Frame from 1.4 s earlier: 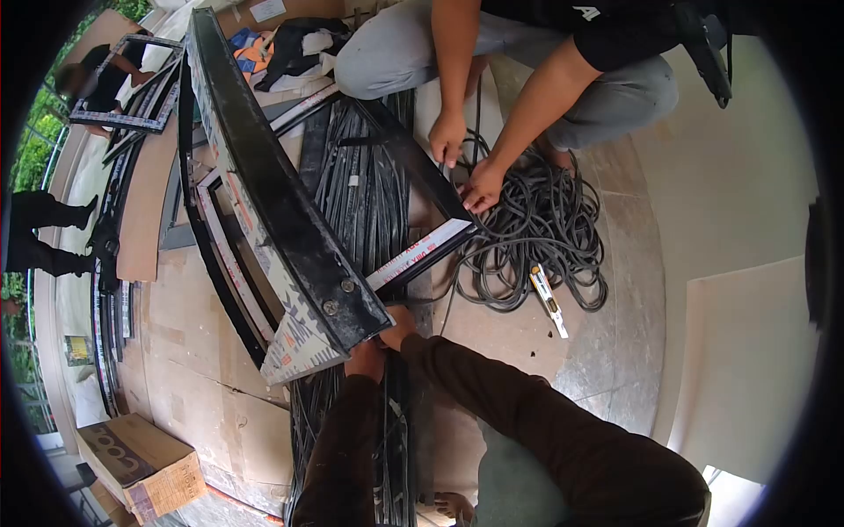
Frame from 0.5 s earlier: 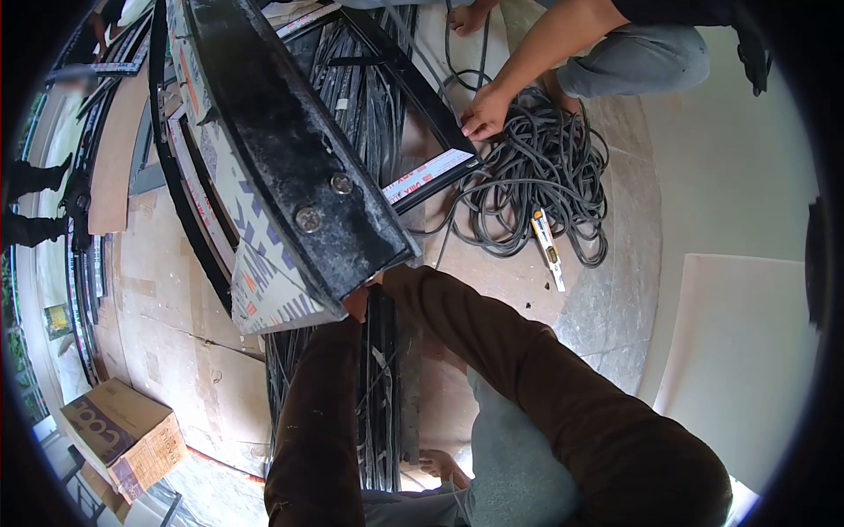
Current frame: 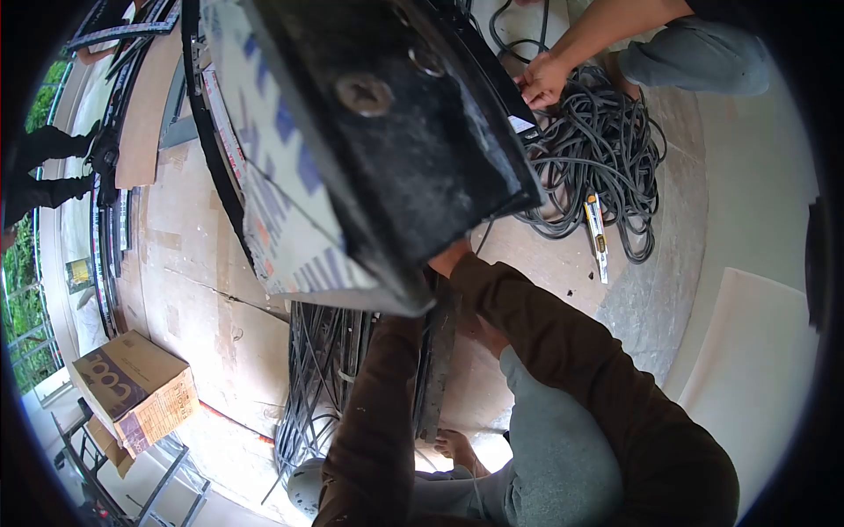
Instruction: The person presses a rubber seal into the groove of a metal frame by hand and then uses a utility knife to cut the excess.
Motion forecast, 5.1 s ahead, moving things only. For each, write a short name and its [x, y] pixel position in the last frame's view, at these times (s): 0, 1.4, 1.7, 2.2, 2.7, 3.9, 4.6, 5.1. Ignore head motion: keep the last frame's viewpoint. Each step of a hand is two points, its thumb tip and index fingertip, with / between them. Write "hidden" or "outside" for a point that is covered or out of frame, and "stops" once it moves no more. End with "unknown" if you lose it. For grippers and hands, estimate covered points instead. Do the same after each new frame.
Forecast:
black metal window frame with printed tape: [356, 132] [349, 192] [349, 192] [368, 166] [383, 200] [379, 198] [358, 215] [381, 153]
black rubber seal strip: [485, 235] [468, 206] [468, 206] [438, 206] [411, 206] [401, 201] [395, 206] hidden
left hand: [393, 240]/[376, 223] [417, 283]/[388, 264] [419, 275]/[391, 256] [418, 281]/[395, 269] [385, 252]/[388, 242] [367, 232]/[367, 241] [369, 232]/[365, 242] [362, 230]/[368, 233]
right hand: [408, 217]/[416, 220] [553, 360]/[553, 366] [679, 346]/[682, 346] [417, 234]/[400, 193] [417, 232]/[420, 211] [408, 212]/[401, 206] [398, 219]/[382, 219] [395, 213]/[380, 208]

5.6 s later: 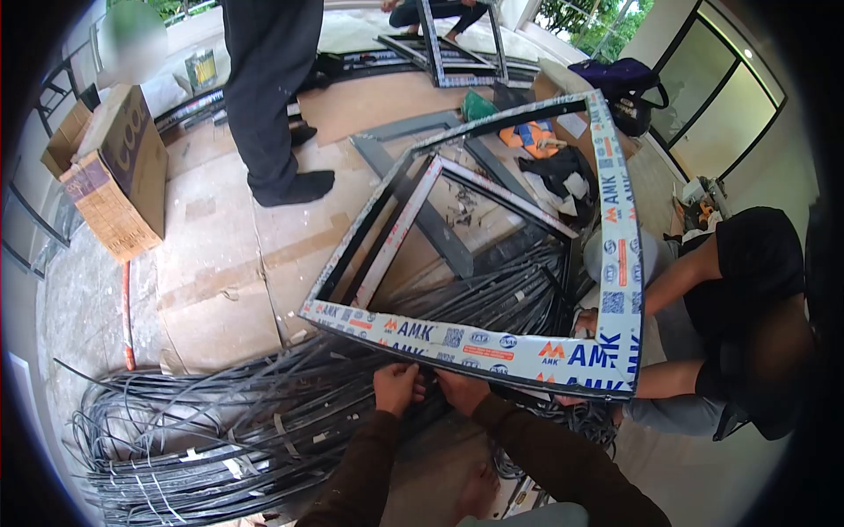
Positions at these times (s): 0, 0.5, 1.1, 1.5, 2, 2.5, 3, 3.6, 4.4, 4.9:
black metal window frame with printed tape: [468, 345] [471, 347] [484, 320] [503, 281] [449, 351] [484, 358] [496, 354] [497, 351] [505, 350] [508, 346]
black rubber seal strip: hidden hidden hidden [446, 380] [455, 383] [447, 368] [456, 359] [456, 356] [464, 360] [466, 354]
left hand: [415, 365]/[417, 371] [415, 372]/[417, 372] [424, 368]/[425, 368] [428, 367]/[432, 370] [433, 365]/[438, 365] [435, 366]/[440, 369] [449, 363]/[447, 362] [451, 360]/[448, 358] [457, 361]/[455, 355] [459, 353]/[456, 348]
right hand: [443, 380]/[437, 366] [444, 381]/[433, 365] [456, 389]/[450, 378] [462, 390]/[455, 378] [458, 396]/[460, 387] [455, 373]/[436, 380] [461, 365]/[449, 368] [465, 362]/[453, 366] [474, 366]/[464, 365] [477, 358]/[463, 360]

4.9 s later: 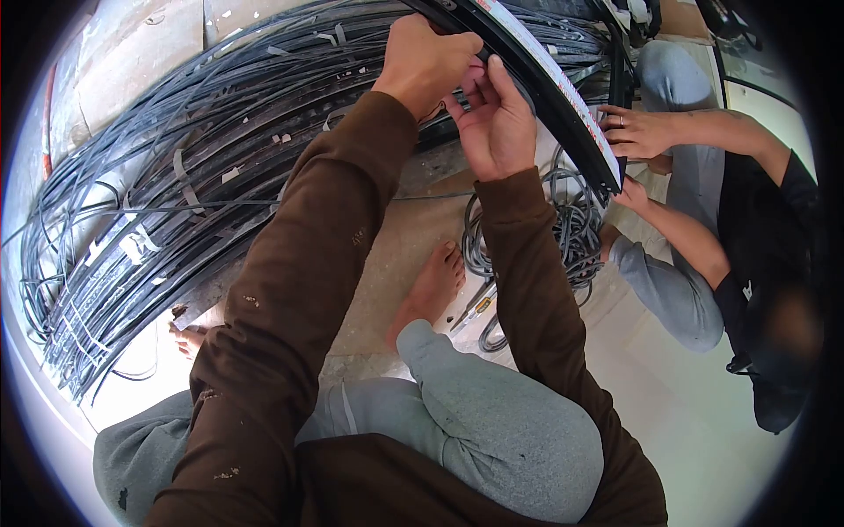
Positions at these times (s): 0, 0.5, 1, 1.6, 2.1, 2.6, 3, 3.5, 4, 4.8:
black metal window frame with printed tape: [543, 79] [542, 83] [541, 81] [535, 77] [522, 75] [497, 49] [485, 49] [474, 43] [438, 46] [450, 48]
black rubber seal strip: [480, 63] [477, 63] [478, 68] [477, 66] [468, 78] [482, 82] [489, 153] [491, 138] [465, 130] [476, 139]
left hand: [479, 41]/[473, 38] [478, 47]/[475, 43] [473, 50]/[457, 50] [473, 54]/[464, 62] [465, 54]/[455, 58] [465, 43]/[463, 41] [457, 55]/[455, 42] [459, 61]/[446, 55] [426, 66]/[427, 51] [447, 74]/[449, 67]
right hand: [504, 63]/[479, 60] [494, 59]/[479, 60] [489, 59]/[476, 62] [496, 68]/[471, 66] [470, 91]/[457, 92] [485, 85]/[490, 73] [482, 88]/[489, 75] [459, 76]/[464, 52] [443, 86]/[441, 57] [453, 92]/[450, 52]

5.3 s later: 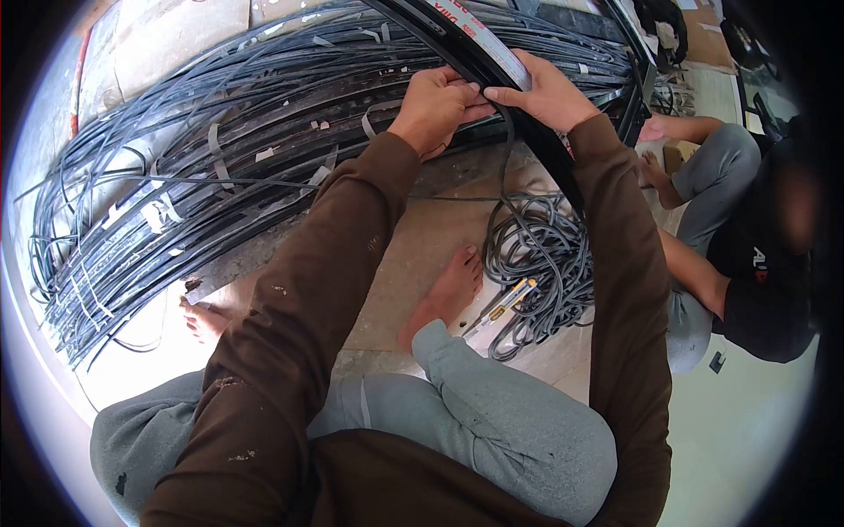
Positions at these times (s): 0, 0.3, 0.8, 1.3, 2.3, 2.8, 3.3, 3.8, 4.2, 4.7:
black metal window frame with printed tape: [491, 55] [490, 57] [485, 57] [473, 58] [468, 62] [468, 63] [442, 58] [432, 57] [433, 57] [439, 60]
black rubber seal strip: [508, 145] [506, 146] [500, 142] [490, 144] [488, 149] [488, 147] [474, 142] [469, 142] [469, 136] [465, 133]
left hand: [479, 82]/[489, 75] [480, 83]/[487, 75] [478, 86]/[485, 80] [461, 81]/[473, 79] [461, 93]/[463, 84] [464, 95]/[468, 87] [437, 85]/[440, 82] [426, 87]/[427, 95] [415, 79]/[408, 93] [414, 83]/[404, 92]
right hand: [489, 94]/[490, 63] [484, 94]/[489, 62] [480, 94]/[483, 68] [466, 94]/[474, 67] [465, 103]/[469, 70] [469, 102]/[473, 78] [447, 97]/[460, 69] [436, 100]/[461, 71] [445, 102]/[478, 73] [440, 102]/[475, 85]

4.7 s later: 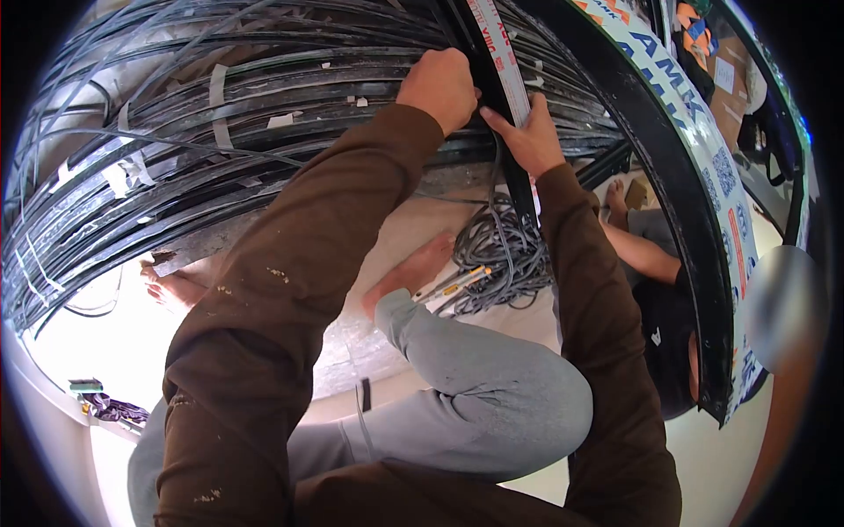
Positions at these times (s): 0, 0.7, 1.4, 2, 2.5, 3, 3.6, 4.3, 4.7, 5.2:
left hand: [470, 87]/[456, 90] [470, 87]/[454, 91] [479, 92]/[466, 95] [474, 92]/[463, 94] [468, 84]/[459, 84] [471, 87]/[461, 88] [465, 83]/[451, 84] [481, 102]/[453, 86] [483, 109]/[454, 85] [472, 83]/[453, 73]
right hand: [485, 113]/[519, 104] [479, 111]/[523, 98] [478, 104]/[524, 98] [470, 102]/[518, 92] [478, 104]/[519, 88] [474, 104]/[523, 90] [472, 104]/[520, 89] [481, 120]/[520, 90] stops

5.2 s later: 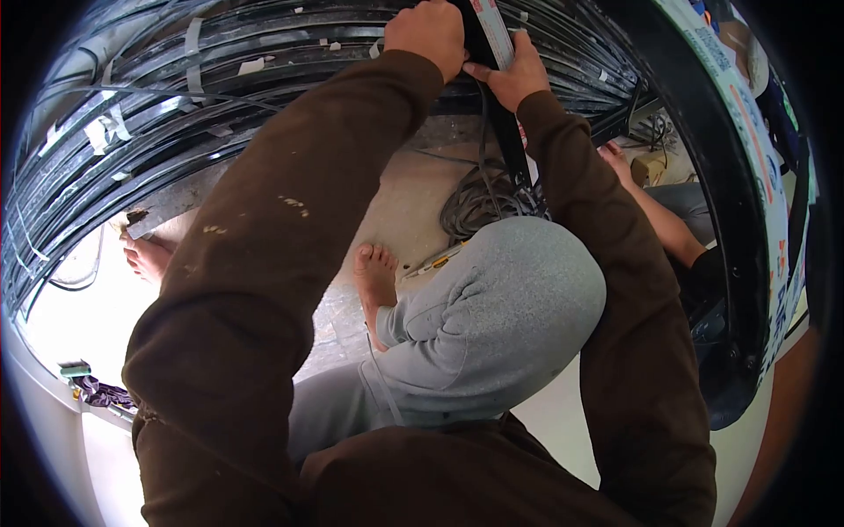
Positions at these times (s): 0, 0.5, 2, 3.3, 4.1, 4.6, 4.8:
black metal window frame with printed tape: [491, 34] [490, 33] [492, 34] [487, 14] [480, 13] outside outside
black rubber seal strip: [483, 121] [482, 138] [486, 126] [489, 112] [489, 115] [491, 104] [493, 102]
left hand: [453, 29]/[433, 20] [463, 57]/[434, 28] [467, 52]/[453, 55] [459, 30]/[431, 33] [454, 26]/[446, 35] [450, 10]/[430, 21] [449, 9]/[434, 21]
right hand: [466, 71]/[503, 47] [473, 74]/[517, 58] [476, 69]/[514, 54] [465, 44]/[515, 44] [459, 43]/[515, 44] [452, 25]/[505, 25] [443, 26]/[505, 23]

